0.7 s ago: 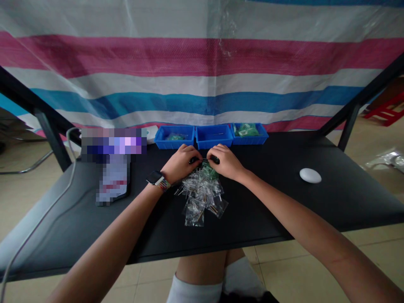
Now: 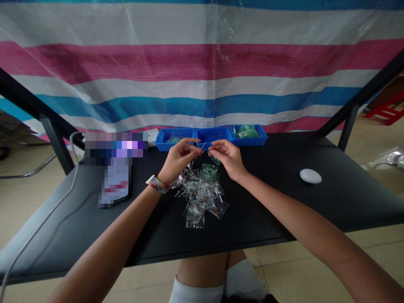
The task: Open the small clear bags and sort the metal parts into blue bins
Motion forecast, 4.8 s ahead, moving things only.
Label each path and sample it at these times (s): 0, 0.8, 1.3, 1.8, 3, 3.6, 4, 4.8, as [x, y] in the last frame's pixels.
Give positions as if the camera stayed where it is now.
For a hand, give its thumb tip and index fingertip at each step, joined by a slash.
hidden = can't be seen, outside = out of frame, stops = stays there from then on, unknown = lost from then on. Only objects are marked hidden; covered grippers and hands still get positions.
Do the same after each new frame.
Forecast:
thin metal pin: [204, 146] [205, 151] [207, 146] [210, 152] [220, 137] stops
small bag of green parts: [215, 160] [215, 160] [215, 160] [215, 160] [215, 160] [214, 153] [202, 153] [204, 153]
left hand: [202, 151]/[201, 144] [204, 155]/[201, 154] [204, 153]/[199, 151] [205, 156]/[202, 154] [195, 152]/[195, 157] [198, 155]/[198, 150] [204, 155]/[199, 152] [204, 154]/[200, 146]
right hand: [209, 151]/[213, 145] [208, 153]/[211, 149] [214, 146]/[216, 147] [219, 147]/[217, 147] [229, 143]/[225, 145] [220, 153]/[217, 154] [209, 153]/[210, 152] [210, 152]/[212, 141]

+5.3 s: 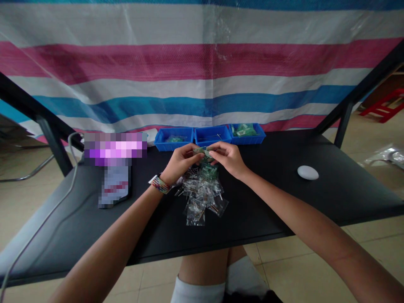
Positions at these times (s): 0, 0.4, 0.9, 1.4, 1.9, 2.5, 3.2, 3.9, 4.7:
small bag of green parts: [204, 155] [256, 119] hidden hidden hidden hidden hidden hidden hidden
small bag of green parts: [209, 172] [209, 172] [209, 172] [210, 171] [208, 147] [206, 149] [205, 148] [211, 144] hidden
left hand: [206, 156]/[202, 155] [199, 151]/[201, 155] [188, 144]/[188, 148] [195, 148]/[196, 154] [204, 152]/[203, 155] [204, 152]/[199, 158] [203, 154]/[198, 136] [204, 154]/[201, 146] [200, 154]/[200, 147]
right hand: [207, 152]/[207, 151] [263, 123]/[258, 122] [257, 132]/[251, 131] [211, 168]/[211, 167] [215, 146]/[218, 147] [212, 149]/[211, 149] [209, 151]/[213, 145] [215, 144]/[213, 142] [252, 130]/[248, 128]

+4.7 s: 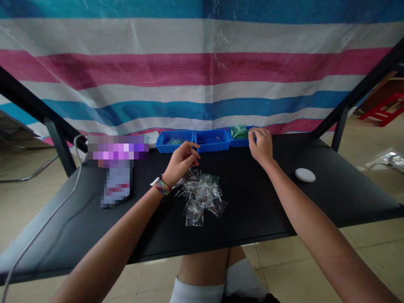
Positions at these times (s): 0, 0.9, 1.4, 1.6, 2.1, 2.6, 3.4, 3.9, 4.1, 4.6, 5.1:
small clear bag of metal parts: hidden [209, 158] [206, 152] [204, 152] [205, 154] [207, 158] [184, 140] stops
small bag of green parts: [175, 142] [175, 142] [175, 142] [175, 142] [175, 142] [175, 142] hidden hidden hidden hidden [175, 133]
left hand: [199, 156]/[199, 149] [197, 151]/[199, 150] [204, 156]/[201, 159] [202, 153]/[199, 156] [201, 151]/[198, 158] [206, 155]/[201, 161] [185, 143]/[182, 134] [186, 153]/[182, 146] [184, 153]/[181, 146] [187, 139]/[183, 147] [171, 128]/[173, 126]
right hand: [250, 133]/[247, 131] [209, 156]/[208, 150] [213, 151]/[214, 146] [210, 154]/[211, 152] [211, 152]/[209, 151] [213, 154]/[208, 156] [211, 155]/[208, 155] [209, 160]/[206, 161] stops

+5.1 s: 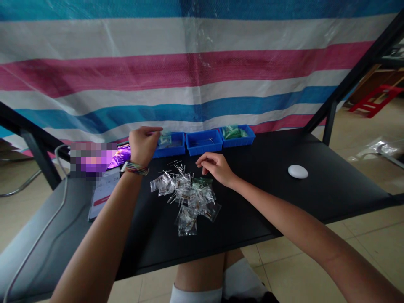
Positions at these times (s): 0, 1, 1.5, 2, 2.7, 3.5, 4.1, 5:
small bag of green parts: [164, 137] [198, 152] [196, 152] [199, 153] [240, 121] hidden hidden hidden
small bag of green parts: [203, 183] [203, 183] [203, 183] [203, 183] [203, 183] [203, 183] [203, 183] [199, 151]
left hand: [160, 132]/[162, 130] [197, 157]/[192, 159] [191, 152]/[190, 156] [196, 157]/[191, 147] [191, 156]/[190, 155] [190, 155]/[189, 156] [195, 161]/[195, 159] [195, 157]/[191, 154]
right hand: [202, 164]/[197, 165] [203, 155]/[208, 152] [202, 154]/[203, 153] [207, 151]/[207, 141] [245, 128]/[239, 119] [231, 141]/[228, 135] [203, 178]/[203, 177] [203, 157]/[206, 156]

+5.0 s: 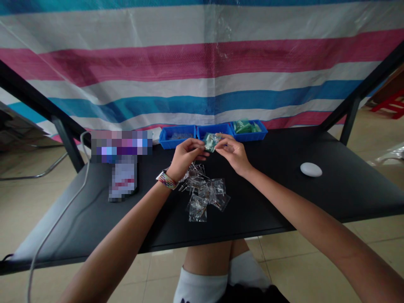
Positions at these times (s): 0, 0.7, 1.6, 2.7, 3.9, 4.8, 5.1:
small clear bag of metal parts: [217, 187] [217, 187] [217, 187] [217, 187] [216, 151] [208, 145] [209, 152]
left hand: [206, 148]/[203, 145] [210, 150]/[206, 153] [209, 150]/[205, 147] [200, 144]/[200, 145] [198, 143]/[201, 145] [206, 146]/[205, 144] [206, 144]/[205, 149]
right hand: [215, 148]/[217, 148] [217, 146]/[217, 145] [214, 147]/[212, 147] [253, 130]/[250, 126] [220, 145]/[223, 147] [211, 152]/[216, 146] [212, 151]/[215, 153]

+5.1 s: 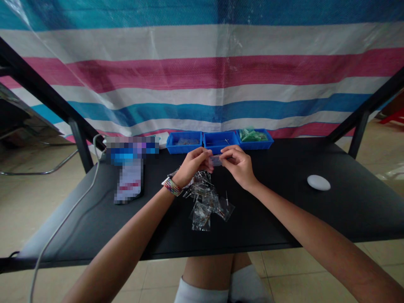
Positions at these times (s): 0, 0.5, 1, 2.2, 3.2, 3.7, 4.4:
small clear bag of metal parts: [216, 160] [214, 159] [214, 152] [182, 139] stops
small clear bag of metal parts: hidden hidden hidden [210, 193] [217, 156] [216, 158] [217, 153]
left hand: [213, 152]/[212, 156] [217, 159]/[213, 156] [214, 156]/[210, 157] [187, 144]/[186, 144] [218, 160]/[215, 159] [215, 156]/[214, 156] [217, 157]/[212, 158]
right hand: [219, 159]/[221, 160] [218, 159]/[219, 156] [221, 156]/[222, 150] [208, 194]/[213, 190] [222, 154]/[225, 156] [220, 157]/[217, 155] [223, 155]/[224, 152]

